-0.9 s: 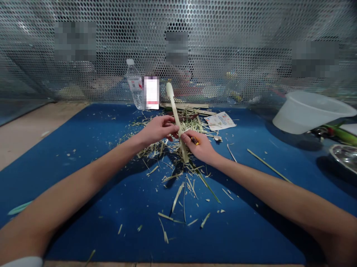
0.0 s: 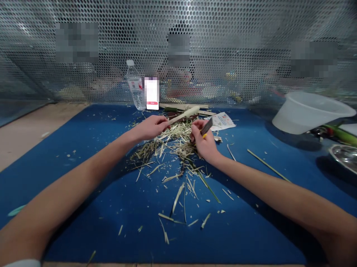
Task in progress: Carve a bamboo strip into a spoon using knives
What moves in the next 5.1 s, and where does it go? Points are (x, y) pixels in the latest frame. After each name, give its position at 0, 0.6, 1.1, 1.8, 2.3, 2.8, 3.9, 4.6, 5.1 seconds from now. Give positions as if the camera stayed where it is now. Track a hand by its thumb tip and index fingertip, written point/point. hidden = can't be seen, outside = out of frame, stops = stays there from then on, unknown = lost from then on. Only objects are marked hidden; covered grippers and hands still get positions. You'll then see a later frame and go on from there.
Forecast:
pale bamboo strip with spoon-shaped end: (166, 124) (168, 129) (169, 129) (162, 133) (149, 137) (142, 136) (142, 139) (147, 138) (147, 137)
yellow utility knife: (206, 133) (211, 128) (211, 126) (206, 129) (203, 132) (197, 125) (199, 138) stops
left hand: (171, 124)/(170, 130) (177, 128)/(169, 138) (179, 129)/(171, 138) (181, 134)/(180, 129) (178, 131)/(174, 135) (179, 135)/(173, 139) (171, 137)/(168, 139) (178, 145)/(169, 143) (180, 148)/(168, 144)

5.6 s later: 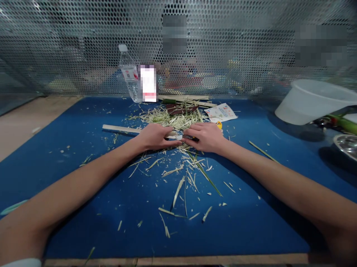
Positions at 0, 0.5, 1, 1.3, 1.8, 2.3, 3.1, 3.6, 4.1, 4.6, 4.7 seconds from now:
pale bamboo strip with spoon-shaped end: (142, 132) (141, 134) (144, 133) (143, 133) (143, 135) (142, 136) (144, 134) (144, 135) (149, 133) (151, 132) (153, 131)
right hand: (185, 141)/(185, 137) (184, 141)/(185, 137) (184, 142)/(185, 139) (184, 141)/(185, 138) (185, 143)/(185, 138) (186, 143)/(185, 138) (187, 141)/(185, 137) (186, 144)/(184, 138) (188, 136)/(188, 133) stops

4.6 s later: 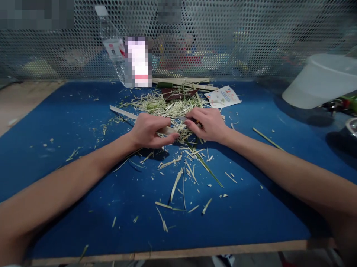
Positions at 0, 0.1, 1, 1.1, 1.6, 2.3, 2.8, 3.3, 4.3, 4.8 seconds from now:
left hand: (176, 136)/(159, 135) (173, 134)/(161, 135) (167, 135)/(165, 138) (170, 138)/(164, 139) (174, 138)/(165, 136) (174, 134)/(163, 133) stops
right hand: (186, 123)/(186, 121) (186, 123)/(186, 121) (186, 124)/(187, 122) (186, 124)/(187, 122) (186, 123)/(186, 122) (183, 127)/(182, 125) stops

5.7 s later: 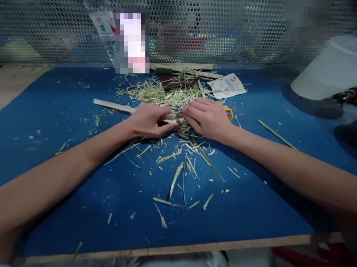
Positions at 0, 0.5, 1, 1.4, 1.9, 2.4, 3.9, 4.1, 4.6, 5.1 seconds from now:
pale bamboo strip with spoon-shaped end: (137, 111) (137, 111) (138, 111) (137, 111) (136, 109) (131, 110) (103, 98) (107, 112) (102, 111) (128, 110)
yellow utility knife: (205, 115) (206, 115) (209, 116) (210, 114) hidden hidden hidden hidden (291, 62) (310, 80)
left hand: (176, 127)/(163, 124) (177, 127)/(164, 124) (177, 127)/(163, 124) (177, 126)/(164, 124) (178, 124)/(159, 125) (172, 125)/(164, 125) (177, 95)/(185, 90) (167, 103)/(180, 96) (159, 116)/(161, 121) (161, 107)/(159, 110)
right hand: (185, 118)/(182, 116) (184, 118)/(182, 116) (185, 118)/(182, 117) (185, 117)/(182, 117) (188, 111)/(186, 110) (180, 117)/(184, 110) (181, 117)/(183, 113) (187, 107)/(186, 102) (215, 91)/(211, 90) (223, 96)/(226, 100)

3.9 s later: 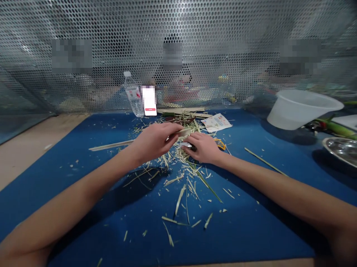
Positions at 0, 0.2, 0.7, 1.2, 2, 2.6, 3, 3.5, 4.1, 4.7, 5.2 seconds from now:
pale bamboo strip with spoon-shaped end: (139, 140) (138, 147) (133, 146) (149, 145) (172, 159) (176, 170) (176, 172) (167, 167) (166, 167) (169, 168) (162, 177)
yellow utility knife: (205, 145) (207, 140) (221, 128) (229, 133) (226, 136) stops
small reddish-brown carving knife: hidden hidden hidden hidden hidden hidden hidden hidden (194, 120) (196, 105) (192, 142)
left hand: (180, 137)/(184, 133) (174, 140)/(182, 135) (168, 148)/(170, 151) (170, 142)/(168, 144) (181, 145)/(183, 137) (185, 153)/(184, 149) (186, 155)/(182, 151) (180, 153)/(177, 147) (178, 153)/(176, 148) (180, 151)/(178, 145) (182, 161)/(182, 162)
right hand: (184, 148)/(185, 145) (187, 141)/(187, 137) (207, 128)/(205, 127) (213, 131)/(217, 133) (223, 131)/(223, 131) (200, 123)/(194, 115) (190, 116)/(185, 112) (205, 124)/(208, 124) (190, 122)/(190, 123) (202, 93)/(196, 94) (188, 143)/(185, 140)

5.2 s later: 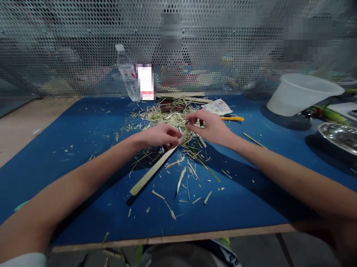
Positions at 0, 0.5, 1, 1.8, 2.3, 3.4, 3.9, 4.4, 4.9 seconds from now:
pale bamboo strip with spoon-shaped end: (162, 160) (173, 165) (175, 163) (176, 158) (176, 160) (169, 163) (180, 131) (185, 87) (182, 91)
yellow utility knife: (230, 119) (230, 119) (230, 119) (230, 119) (230, 119) (230, 118) (232, 118) (226, 110) (203, 124)
small reddish-brown carving knife: (192, 125) (191, 128) (191, 127) (191, 133) (190, 138) (198, 133) stops
left hand: (183, 145)/(182, 146) (185, 149)/(186, 141) (184, 160)/(171, 164) (181, 159)/(171, 162) (182, 159)/(170, 163) (182, 148)/(175, 147) (191, 119)/(190, 128) (187, 97)/(187, 94) (186, 107)/(186, 103)
right hand: (189, 126)/(186, 123) (196, 136)/(192, 136) (193, 134)/(185, 130) (194, 138)/(193, 138) (195, 139)/(198, 145) (223, 121)/(222, 117) (221, 120)/(219, 117) (220, 112)/(218, 111) (195, 131)/(199, 131)

